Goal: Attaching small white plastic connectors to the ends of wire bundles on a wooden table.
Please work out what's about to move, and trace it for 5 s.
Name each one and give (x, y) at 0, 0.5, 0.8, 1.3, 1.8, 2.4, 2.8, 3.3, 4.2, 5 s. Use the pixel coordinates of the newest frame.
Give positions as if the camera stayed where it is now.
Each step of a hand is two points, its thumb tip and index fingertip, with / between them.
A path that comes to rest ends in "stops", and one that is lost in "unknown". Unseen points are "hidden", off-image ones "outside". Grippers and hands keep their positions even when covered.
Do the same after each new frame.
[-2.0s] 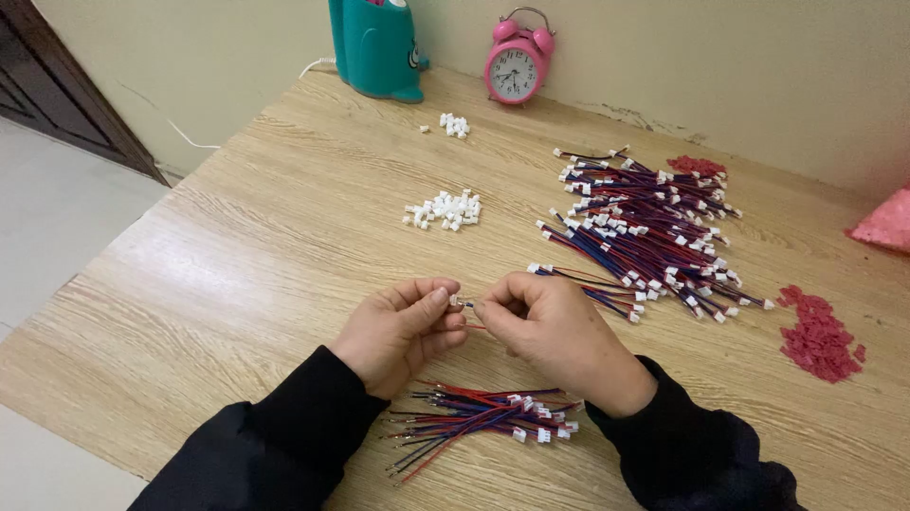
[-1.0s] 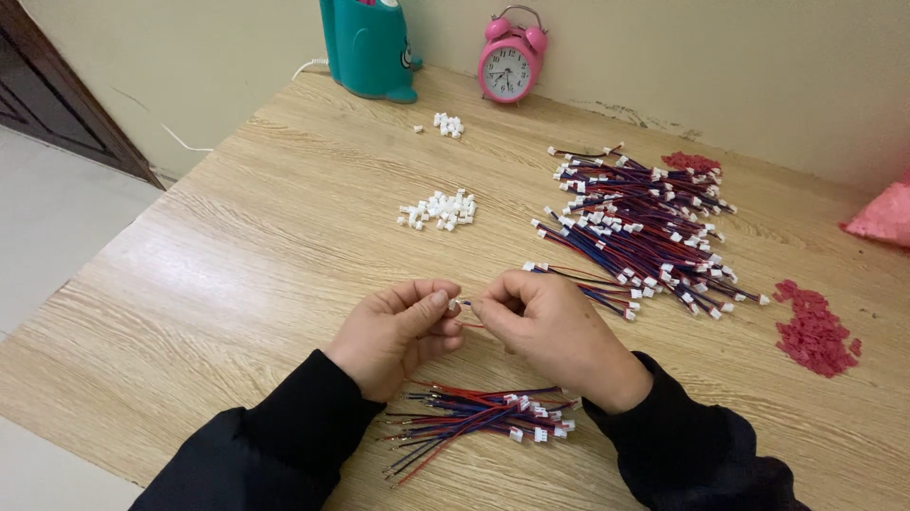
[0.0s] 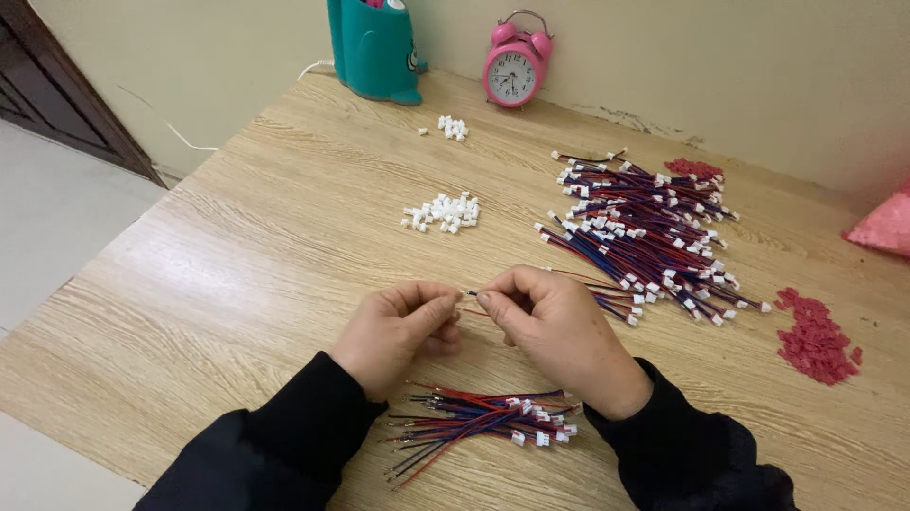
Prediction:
left hand: (455, 302)/(461, 301) (443, 287)/(455, 284) (456, 297)/(463, 298) (457, 290)/(459, 300) (459, 292)/(462, 307) (458, 295)/(462, 312) (456, 289)/(466, 306) (438, 302)/(452, 286) (453, 306)/(456, 287) (452, 308)/(460, 296)
right hand: (486, 300)/(477, 300) (484, 301)/(478, 304) (482, 306)/(478, 310) (480, 302)/(474, 305) (481, 309)/(479, 313) (480, 304)/(478, 310) (483, 306)/(479, 311) (483, 304)/(481, 309) (484, 303)/(480, 305) (482, 312)/(482, 318)

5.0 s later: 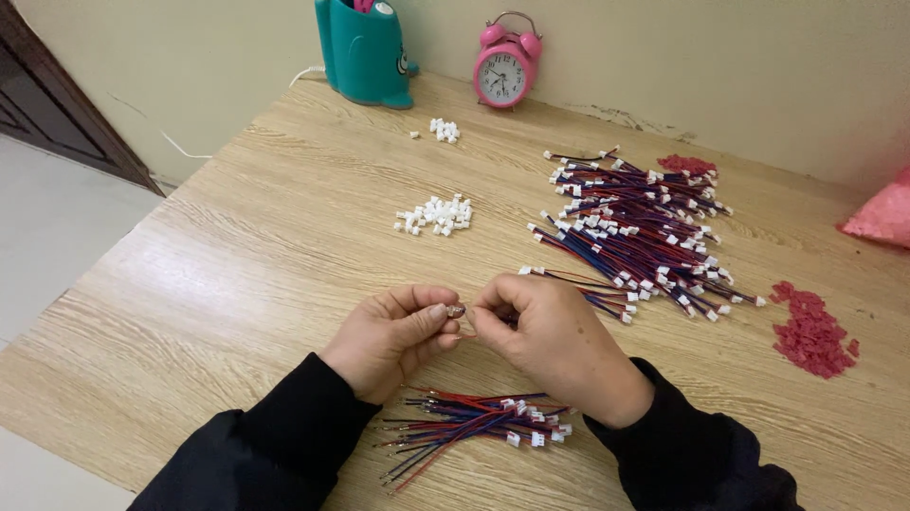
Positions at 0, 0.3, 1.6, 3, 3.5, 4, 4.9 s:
red, blue and black wire set: (466, 315) (470, 315) (471, 324) (438, 308) (443, 306) (441, 304) (451, 308)
right hand: (473, 315)/(474, 321) (472, 315)/(473, 321) (471, 323)/(473, 329) (459, 325)/(455, 322) (466, 315)/(469, 314) (467, 307)/(474, 309) (461, 309)/(467, 312)

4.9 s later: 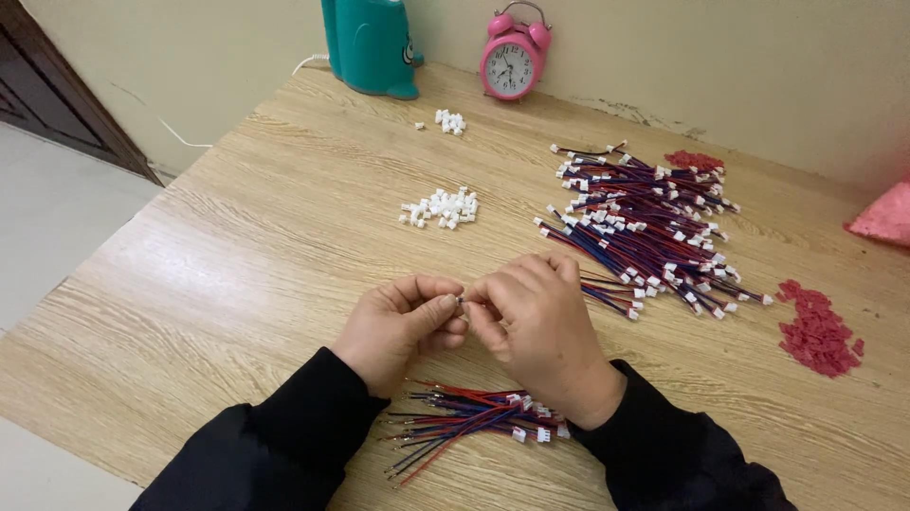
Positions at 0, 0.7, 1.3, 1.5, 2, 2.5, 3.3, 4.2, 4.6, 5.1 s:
red, blue and black wire set: (466, 301) (614, 330) stops
small white plastic connector: (459, 299) (517, 309) (517, 309) (517, 309) (517, 309) (517, 309) (517, 309) hidden hidden hidden
red, blue and black wire set: hidden hidden (492, 393) (506, 351) (521, 299) (516, 290) (511, 293) (487, 297) (487, 281) (487, 279)
left hand: (453, 298)/(461, 293) (446, 289)/(450, 270) (444, 282)/(456, 278) (449, 289)/(462, 282) (501, 298)/(510, 313) (505, 299)/(508, 285) (497, 301)/(501, 313) (475, 299)/(481, 301) (471, 279)/(473, 276) (472, 277)/(474, 282)
right hand: (468, 303)/(474, 306) (497, 419)/(508, 404) (512, 385)/(518, 378) (520, 348)/(521, 338) (517, 325)/(529, 270) (535, 288)/(526, 276) (527, 294)/(519, 301) (498, 298)/(492, 307) (501, 287)/(496, 299) (497, 283)/(496, 266)

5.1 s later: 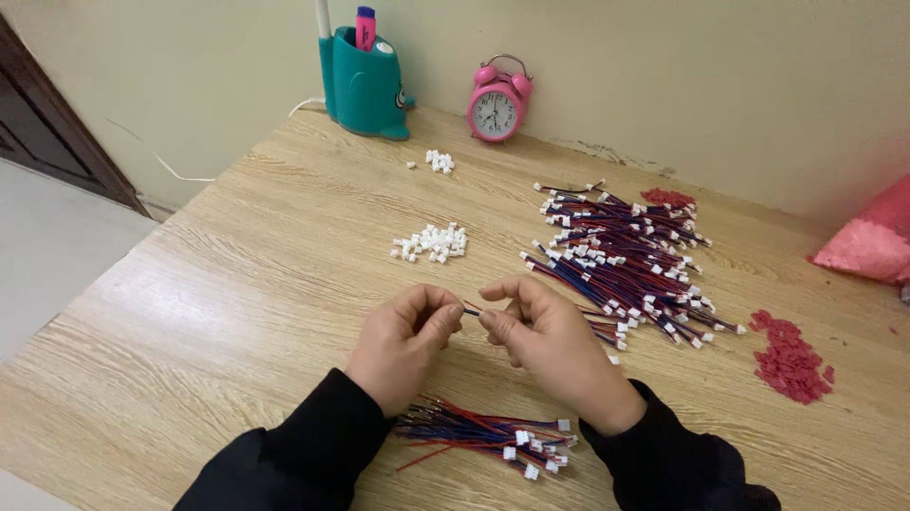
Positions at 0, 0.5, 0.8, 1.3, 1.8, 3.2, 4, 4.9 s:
red, blue and black wire set: (473, 311) (460, 339) stops
small white plastic connector: hidden hidden hidden (417, 289) hidden hidden (449, 333) (450, 337)
left hand: (459, 308)/(462, 314) (404, 304)/(410, 285) (412, 262)/(414, 253) (412, 296)/(415, 271) (430, 297)/(426, 291) (458, 343)/(459, 341) (443, 331)/(448, 325) (444, 334)/(452, 327)
right hand: (483, 314)/(482, 297) (465, 337)/(471, 353) (469, 336)/(469, 348) (467, 338)/(469, 352) (476, 343)/(476, 355) stops

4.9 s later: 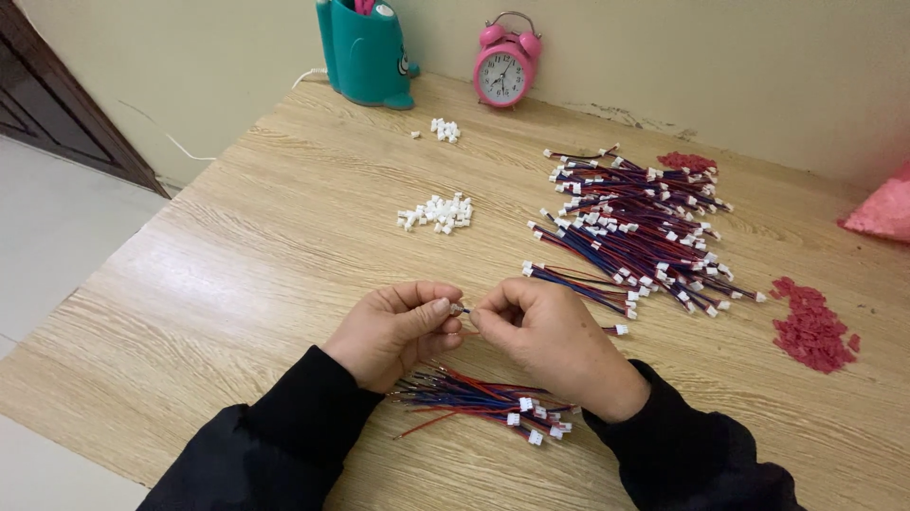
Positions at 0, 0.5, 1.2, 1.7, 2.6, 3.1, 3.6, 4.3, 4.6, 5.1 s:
red, blue and black wire set: (468, 312) (470, 313) (465, 308) (458, 301) (465, 299) (466, 301) (466, 302) (562, 284) (573, 298) (573, 298)
small white plastic connector: (455, 308) (461, 307) (461, 305) (450, 297) (451, 298) (455, 298) (458, 300) (521, 279) stops
left hand: (449, 305)/(457, 298) (451, 309)/(455, 300) (456, 306)/(460, 298) (443, 293)/(454, 287) (446, 295)/(455, 287) (449, 298)/(456, 289) (454, 297)/(459, 287) (457, 301)/(458, 280) (489, 431)/(492, 373) (452, 422)/(448, 329)
right hand: (476, 319)/(478, 322) (474, 318)/(479, 324) (468, 311)/(469, 316) (464, 316)/(456, 317) (477, 301)/(481, 311) (474, 301)/(480, 313) (471, 304)/(475, 309) (554, 291)/(553, 272) (512, 417)/(516, 393) (552, 349)/(558, 363)

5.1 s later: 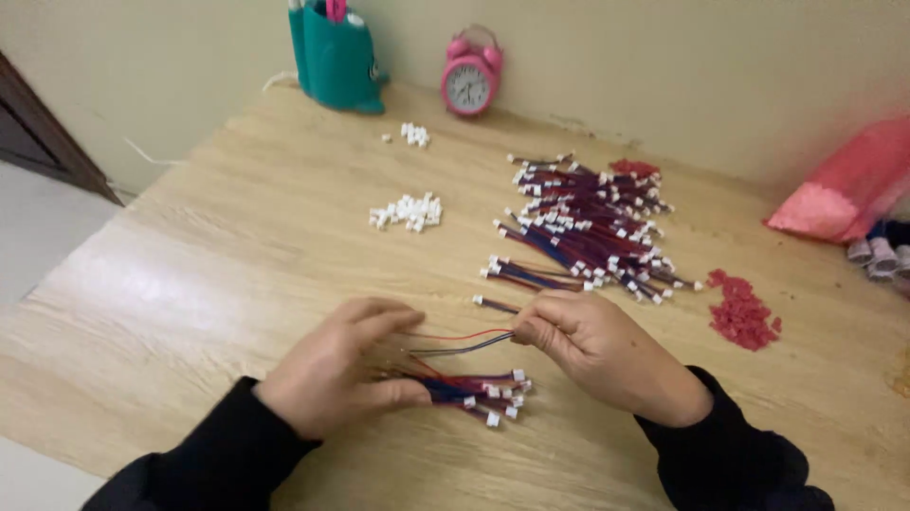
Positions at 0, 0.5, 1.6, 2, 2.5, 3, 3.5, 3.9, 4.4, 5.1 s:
red, blue and black wire set: (486, 338) (475, 290) (438, 295) (446, 282) (438, 279) (435, 273) (432, 271) (434, 269) (427, 282) (429, 290)
left hand: (425, 400)/(420, 315) (484, 293)/(483, 302) (426, 296)/(432, 295) (416, 280)/(421, 274) (421, 282)/(423, 281) (433, 281)/(430, 274) (435, 283)/(432, 270) (424, 271)/(426, 271) (419, 280)/(427, 284) (407, 229)/(401, 229)
right hand: (514, 326)/(521, 341) (480, 287)/(493, 302) (446, 298)/(443, 307) (460, 287)/(457, 296) (450, 283)/(449, 293) (447, 279)/(442, 283) (444, 275)/(439, 278) (444, 272)/(439, 276) (433, 283)/(438, 297) (436, 287)/(442, 301)

